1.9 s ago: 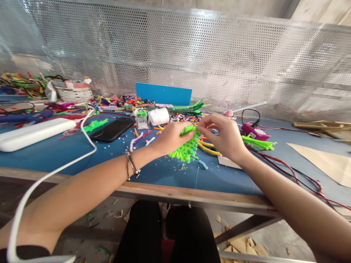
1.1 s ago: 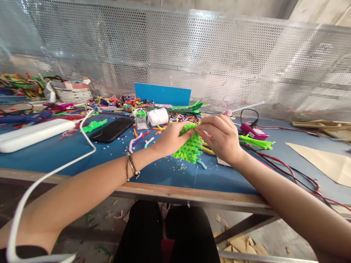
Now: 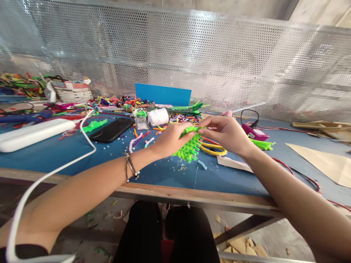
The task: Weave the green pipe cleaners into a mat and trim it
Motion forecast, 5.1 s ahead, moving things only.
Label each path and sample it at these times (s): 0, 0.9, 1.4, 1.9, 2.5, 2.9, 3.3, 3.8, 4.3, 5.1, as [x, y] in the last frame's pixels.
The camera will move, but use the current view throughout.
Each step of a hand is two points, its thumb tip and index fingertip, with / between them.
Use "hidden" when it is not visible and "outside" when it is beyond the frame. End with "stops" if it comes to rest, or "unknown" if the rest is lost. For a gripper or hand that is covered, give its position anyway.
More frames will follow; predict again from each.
green woven pipe cleaner mat: [188, 145] [186, 145] [185, 145] [184, 145] [184, 145] [185, 147] [185, 147] [184, 147] [184, 148] [182, 153]
left hand: [194, 133]/[194, 134] [195, 130]/[195, 130] [195, 130]/[195, 130] [194, 132]/[193, 134] [194, 132]/[192, 132] [195, 133]/[195, 131] [195, 130]/[194, 128] [197, 132]/[195, 134] [197, 132]/[196, 132] [199, 142]/[198, 144]
right hand: [196, 131]/[196, 132] [198, 127]/[197, 126] [198, 128]/[196, 132] [196, 131]/[196, 132] [196, 130]/[198, 131] [196, 129]/[200, 130] [199, 131]/[197, 136] [197, 130]/[198, 132] [197, 132]/[196, 130] [204, 140]/[199, 139]

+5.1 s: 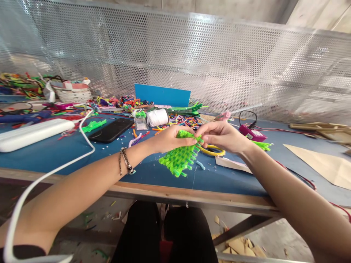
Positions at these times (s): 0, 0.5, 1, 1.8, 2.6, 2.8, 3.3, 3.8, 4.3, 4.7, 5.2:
green woven pipe cleaner mat: [181, 153] [181, 153] [186, 153] [184, 150] [187, 151] [188, 147] [186, 146] [184, 147] [185, 148] [186, 148] [186, 144]
left hand: [198, 143]/[196, 145] [202, 142]/[198, 143] [199, 137]/[198, 138] [194, 129]/[195, 133] [196, 130]/[192, 137] [198, 134]/[194, 134] [197, 137]/[195, 138] [199, 138]/[194, 140] [198, 140]/[193, 142] [198, 143]/[196, 140] [195, 137]/[195, 136]
right hand: [202, 140]/[197, 139] [197, 142]/[196, 138] [195, 133]/[200, 130] [199, 135]/[196, 139] [196, 134]/[201, 143] [198, 128]/[202, 139] [202, 132]/[197, 131] [199, 137]/[198, 135] [195, 137]/[198, 135] [193, 140]/[198, 135] [193, 136]/[196, 132]

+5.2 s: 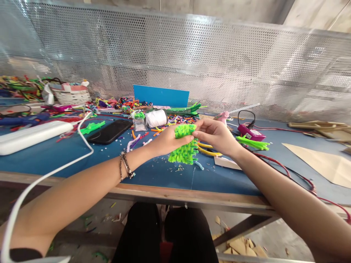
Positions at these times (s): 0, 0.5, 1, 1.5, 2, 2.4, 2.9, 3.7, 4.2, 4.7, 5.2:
green woven pipe cleaner mat: [184, 145] [184, 144] [182, 138] [183, 138] [187, 138] [187, 133] [186, 134] [186, 132] [186, 131] [186, 132] [185, 136]
left hand: [193, 138]/[193, 136] [193, 137]/[189, 136] [193, 135]/[191, 132] [192, 134]/[190, 133] [196, 140]/[193, 137] [194, 134]/[194, 134] [194, 135]/[193, 133] [192, 133]/[191, 130] [191, 132]/[191, 129] [194, 134]/[194, 129] [199, 139]/[192, 140]
right hand: [191, 137]/[194, 132] [189, 133]/[192, 134] [198, 132]/[195, 128] [190, 132]/[189, 133] [192, 128]/[200, 134] [201, 132]/[194, 128] [196, 133]/[194, 131] [191, 132]/[192, 130] [190, 131]/[193, 131] [193, 129]/[195, 129] [195, 136]/[196, 137]

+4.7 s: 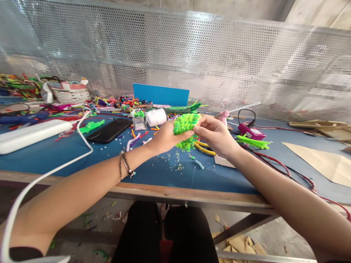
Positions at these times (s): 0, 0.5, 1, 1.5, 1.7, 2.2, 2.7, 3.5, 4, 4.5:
green woven pipe cleaner mat: [186, 131] [185, 135] [185, 137] [185, 140] [185, 138] [184, 132] [186, 133] [184, 138] [183, 137] [187, 138]
left hand: [194, 133]/[194, 128] [200, 138]/[192, 139] [202, 142]/[188, 148] [201, 149]/[188, 151] [202, 143]/[189, 145] [195, 134]/[194, 129] [193, 129]/[192, 134] [199, 137]/[190, 138] [196, 136]/[192, 138] [189, 128]/[191, 120]
right hand: [193, 128]/[195, 128] [196, 135]/[196, 136] [196, 136]/[198, 139] [195, 142]/[200, 143] [196, 138]/[199, 138] [196, 125]/[194, 127] [192, 130]/[193, 132] [191, 139]/[197, 142] [199, 135]/[197, 142] [189, 139]/[198, 148]

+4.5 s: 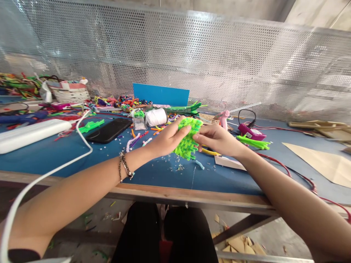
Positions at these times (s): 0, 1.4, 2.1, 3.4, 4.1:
green woven pipe cleaner mat: [188, 138] [187, 129] [187, 127] [192, 139] [191, 141]
left hand: [190, 128]/[191, 121] [192, 131]/[190, 133] [187, 124]/[176, 134] [194, 135]/[184, 143] [194, 137]/[182, 144]
right hand: [190, 140]/[198, 148] [190, 135]/[196, 139] [190, 131]/[197, 134] [196, 139]/[199, 147] [196, 142]/[205, 151]

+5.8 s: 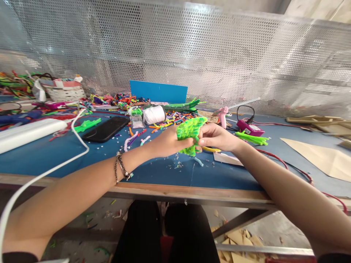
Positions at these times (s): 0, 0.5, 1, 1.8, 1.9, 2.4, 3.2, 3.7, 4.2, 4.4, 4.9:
green woven pipe cleaner mat: [189, 135] [192, 137] [189, 135] [187, 129] [184, 131] [187, 126] [193, 130] [191, 122] [188, 120] [189, 121] [192, 124]
left hand: [197, 142]/[196, 145] [195, 143]/[195, 147] [193, 142]/[197, 147] [193, 140]/[191, 139] [194, 140]/[192, 139] [201, 140]/[195, 136] [193, 132]/[188, 139] [200, 138]/[194, 137] [200, 136]/[187, 137] [203, 136]/[189, 137] [191, 134]/[189, 137]
right hand: [198, 145]/[202, 148] [192, 146]/[199, 152] [196, 137]/[201, 150] [196, 133]/[200, 142] [201, 134]/[200, 140] [205, 137]/[199, 140] [190, 141]/[200, 145] [195, 131]/[197, 147] [198, 135]/[197, 148] [197, 136]/[197, 149] [190, 136]/[198, 149]

